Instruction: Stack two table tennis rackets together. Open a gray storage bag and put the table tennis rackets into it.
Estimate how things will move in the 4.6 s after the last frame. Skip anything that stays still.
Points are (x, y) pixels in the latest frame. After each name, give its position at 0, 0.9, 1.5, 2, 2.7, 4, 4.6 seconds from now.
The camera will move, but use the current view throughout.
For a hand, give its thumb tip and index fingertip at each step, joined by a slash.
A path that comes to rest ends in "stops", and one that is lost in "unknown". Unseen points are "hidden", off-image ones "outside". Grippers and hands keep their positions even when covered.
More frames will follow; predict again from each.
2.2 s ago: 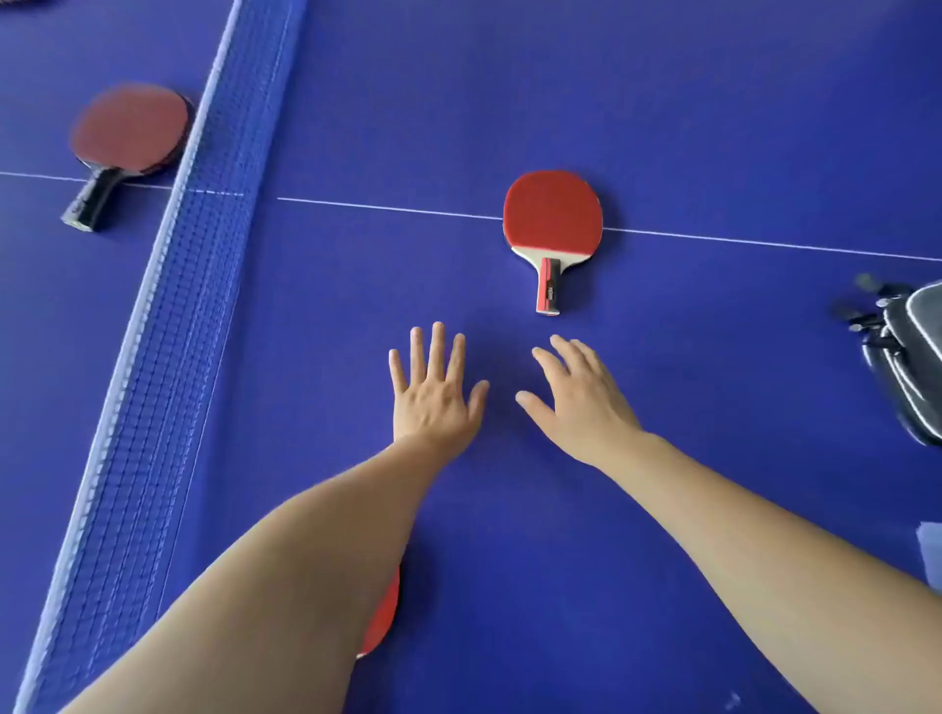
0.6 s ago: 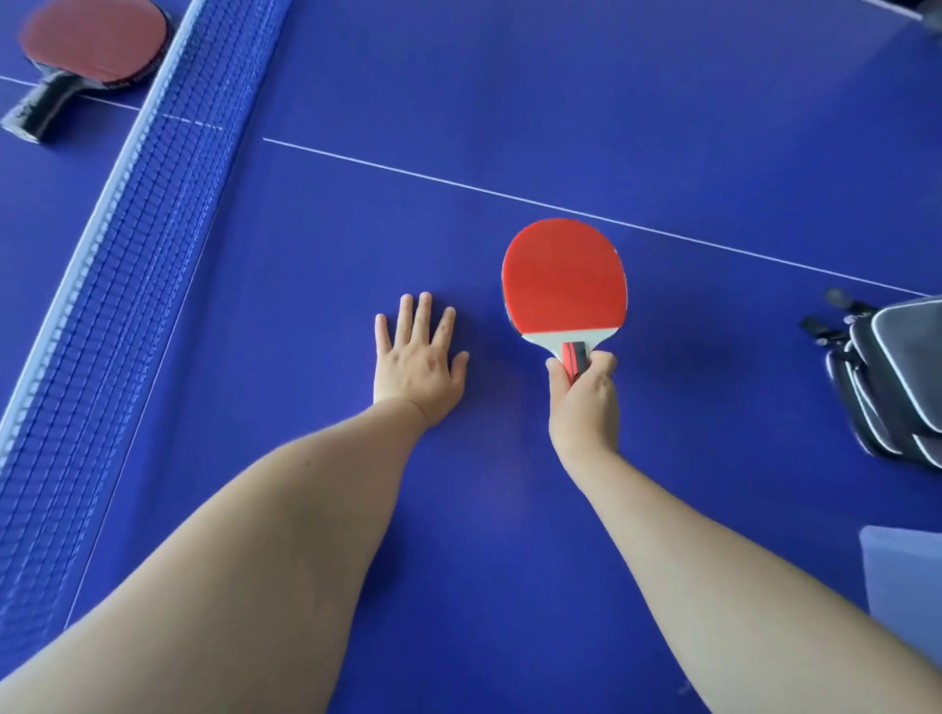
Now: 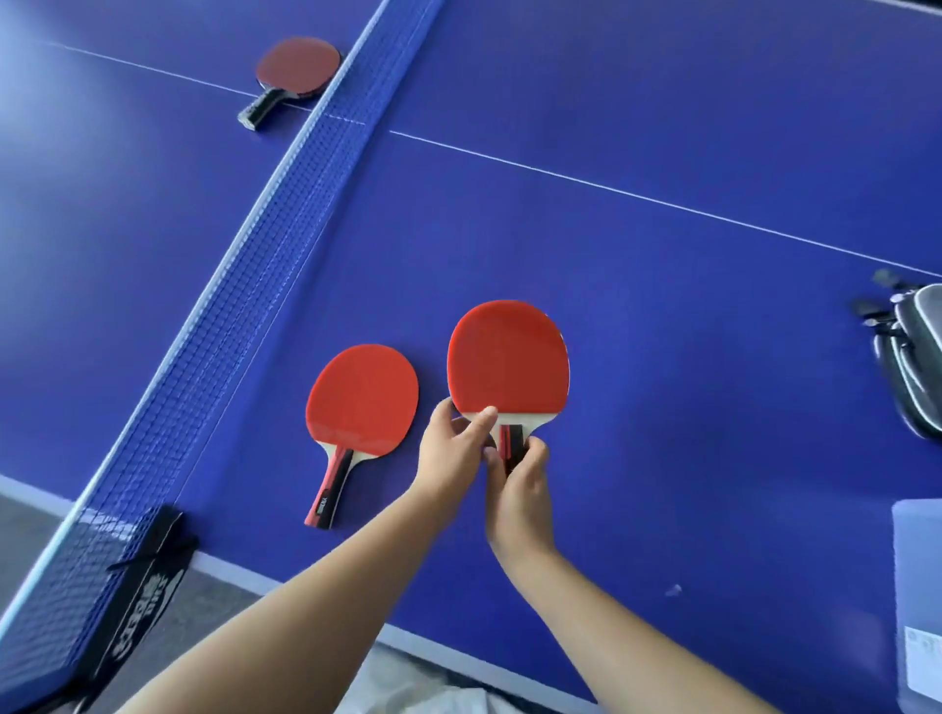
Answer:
red table tennis racket with red and black handle: (509, 374) (347, 405) (348, 405) (351, 412) (337, 453) (308, 443) (308, 443)
left hand: (492, 411)/(485, 403) (324, 427)/(322, 394) (344, 457)/(316, 440) (330, 493)/(318, 483) (312, 535)/(297, 522) (402, 512)/(381, 467) (755, 495)/(739, 450)
right hand: (494, 444)/(510, 443) (302, 470)/(328, 474) (293, 494)/(322, 479) (383, 545)/(425, 492) (346, 529)/(377, 471) (465, 550)/(499, 505) outside

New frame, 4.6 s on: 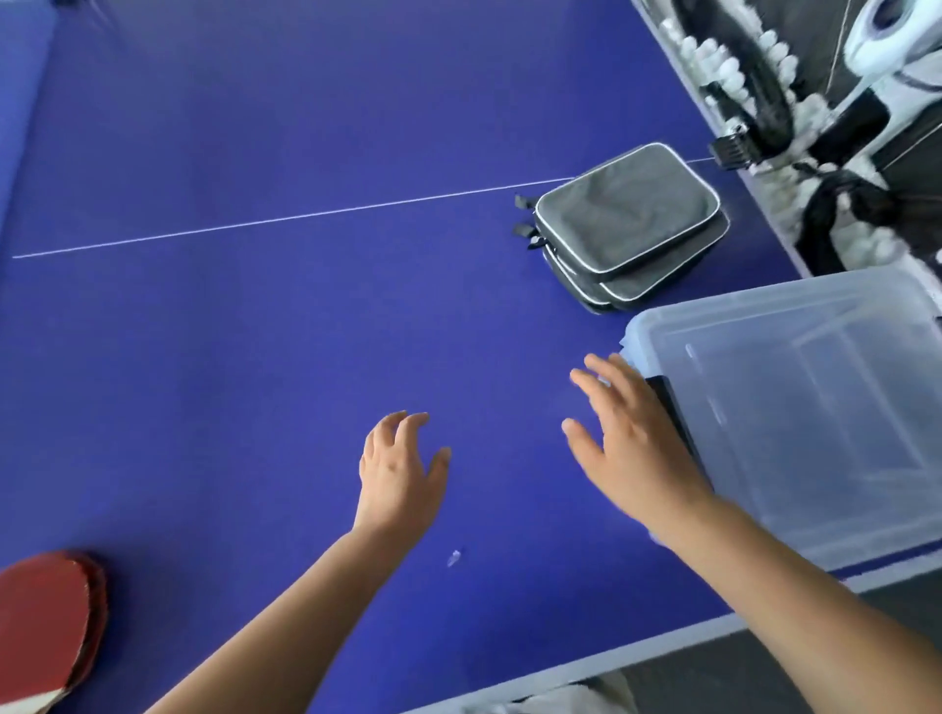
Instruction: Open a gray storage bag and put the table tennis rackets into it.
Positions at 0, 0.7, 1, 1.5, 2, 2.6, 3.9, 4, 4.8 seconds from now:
gray zippered storage bag with white piping: (627, 209) (627, 209) (625, 211) (596, 230) (488, 316) (274, 589) (234, 638) (239, 632) (251, 602)
left hand: (441, 450)/(421, 416) (606, 272)/(573, 254) (607, 247)/(547, 248) (586, 278)/(554, 272) (472, 391)/(437, 365) (198, 653)/(170, 647) (61, 636)/(69, 659) (45, 639)/(60, 664) (46, 637)/(51, 666)
right hand: (572, 424)/(582, 381) (622, 339)/(628, 316) (626, 336)/(629, 317) (626, 336)/(628, 317) (538, 366)/(541, 323) (222, 646)/(246, 543) (176, 666)/(192, 653) (190, 664)/(209, 625) (248, 649)/(253, 596)

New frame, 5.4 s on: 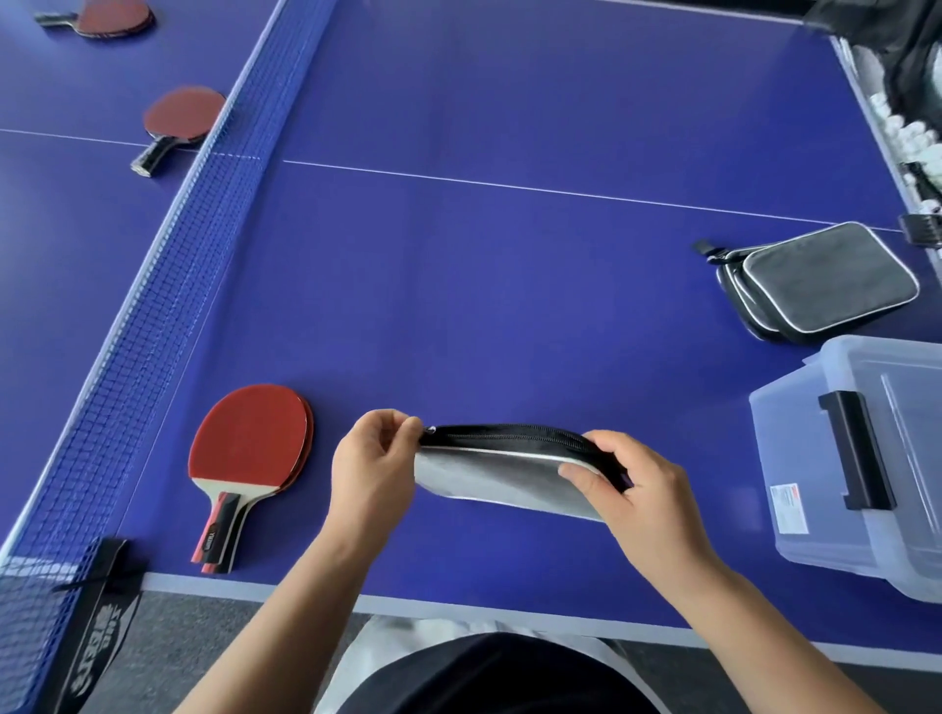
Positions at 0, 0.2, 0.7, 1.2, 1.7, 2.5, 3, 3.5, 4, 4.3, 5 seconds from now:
gray zippered storage bag with white piping: (512, 468) (490, 466) (484, 466) (493, 473) (498, 479) (488, 509) (495, 505) (496, 501) (490, 500) stops
left hand: (414, 420)/(420, 432) (458, 441)/(463, 453) (423, 425)/(422, 436) (396, 420)/(397, 429) (407, 420)/(407, 426) (489, 479)/(471, 490) (452, 471)/(439, 462) (381, 520)/(373, 459) (399, 519)/(372, 463) (453, 553)/(433, 484) (274, 514)/(202, 504)
right hand: (566, 472)/(575, 448) (524, 494)/(530, 455) (528, 493)/(526, 487) (551, 505)/(544, 494) (562, 516)/(555, 500) (486, 498)/(486, 496) (531, 464)/(531, 486) (612, 481)/(621, 461) (577, 520)/(616, 474) (542, 541)/(568, 492) (526, 544)/(556, 488)

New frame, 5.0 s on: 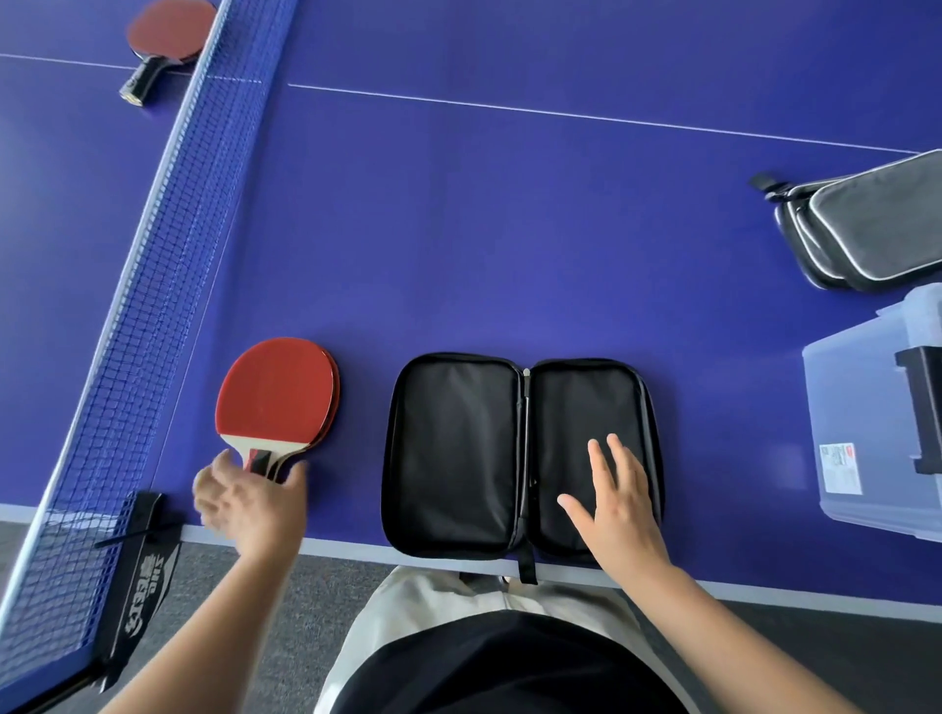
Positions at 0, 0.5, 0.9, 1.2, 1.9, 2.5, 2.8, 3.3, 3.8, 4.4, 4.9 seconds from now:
red table tennis racket with red and black handle: (272, 406) (283, 398) (506, 406) (583, 425) (603, 442) (591, 436) (594, 434) (594, 434) (594, 434) hidden hidden
red table tennis racket with red and black handle: (280, 409) (296, 401) (521, 411) (594, 429) hidden hidden hidden hidden hidden hidden hidden
gray zippered storage bag with white piping: (523, 459) (523, 459) (523, 459) (523, 459) (523, 459) (523, 459) (523, 459) (526, 461) (629, 467) (615, 464) (610, 463)
left hand: (306, 470)/(234, 461) (300, 466)/(275, 480) (504, 475)/(488, 484) (585, 506)/(567, 506) (572, 445)/(563, 442) (560, 444)/(544, 426) (520, 443)/(481, 412) (444, 462)/(379, 426) (648, 518)/(592, 438) (682, 530)/(648, 464) (630, 490)/(603, 455)
right hand: (563, 501)/(595, 446) (561, 498)/(594, 444) (563, 470)/(594, 420) (625, 457)/(633, 422) (649, 462)/(633, 434) (642, 453)/(649, 430) (626, 460)/(641, 424) (587, 482)/(592, 444) (668, 482)/(658, 432) (673, 485)/(681, 448) (625, 474)/(643, 430)

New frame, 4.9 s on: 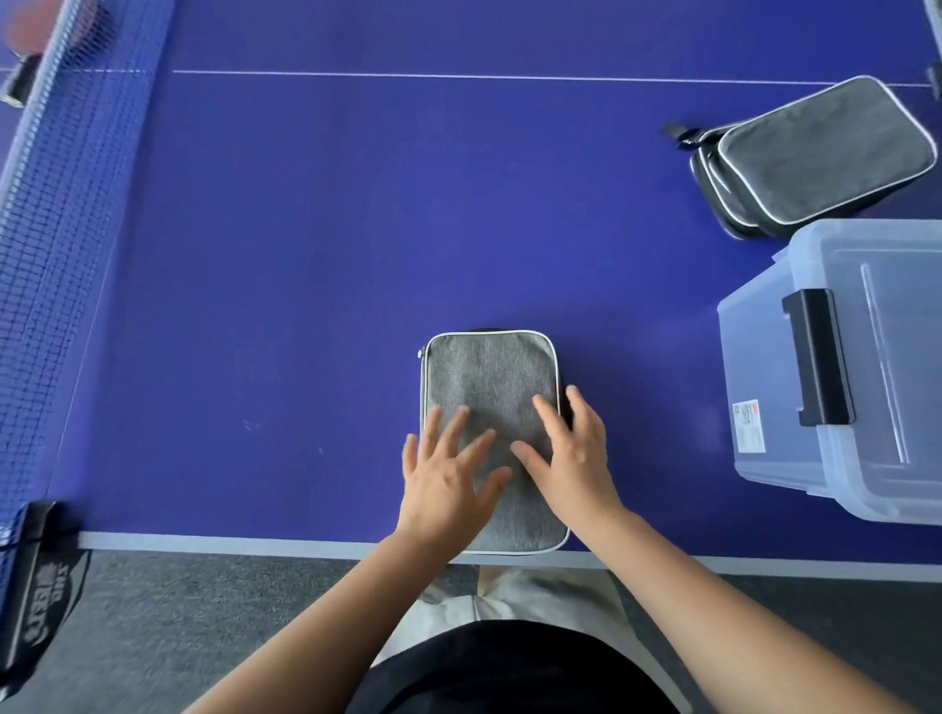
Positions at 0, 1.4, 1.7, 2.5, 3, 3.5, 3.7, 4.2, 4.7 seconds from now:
gray zippered storage bag with white piping: (493, 439) (477, 421) (471, 427) (429, 427) (437, 435) (450, 432) (454, 427) (458, 422) (476, 402)
left hand: (508, 465)/(491, 431) (346, 375)/(381, 405) (343, 393)/(353, 400) (324, 372)/(324, 382) (381, 394)/(388, 403) (397, 401)/(410, 417) (396, 445)/(398, 389) (390, 430)/(398, 401) (464, 421)/(460, 386)
right hand: (515, 448)/(537, 402) (506, 436)/(519, 346) (503, 451)/(503, 364) (448, 449)/(410, 370) (423, 450)/(401, 388) (394, 419)/(408, 410) (404, 404)/(406, 400) (539, 389)/(541, 393) (572, 350)/(563, 358)

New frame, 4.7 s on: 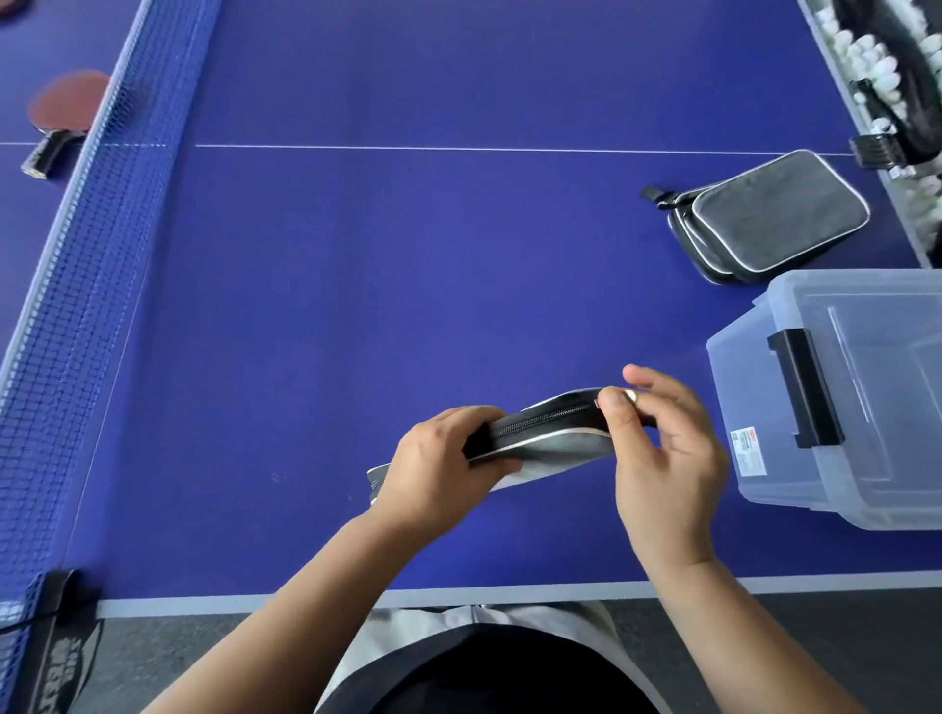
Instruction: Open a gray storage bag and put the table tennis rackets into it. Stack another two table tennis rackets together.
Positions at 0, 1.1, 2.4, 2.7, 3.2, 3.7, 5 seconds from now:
gray zippered storage bag with white piping: (527, 442) (500, 459) (435, 446) (334, 411) (243, 279) (251, 229) (219, 218)
left hand: (512, 460)/(507, 428) (476, 474)/(475, 442) (400, 479)/(356, 460) (294, 424)/(242, 405) (212, 286)/(177, 281) (221, 235)/(189, 232) (220, 315)/(181, 292)
right hand: (614, 392)/(608, 399) (593, 418)/(591, 420) (497, 430)/(502, 397) (393, 372)/(422, 364) (280, 278)/(326, 267) (287, 232)/(352, 209) (276, 297)/(324, 272)

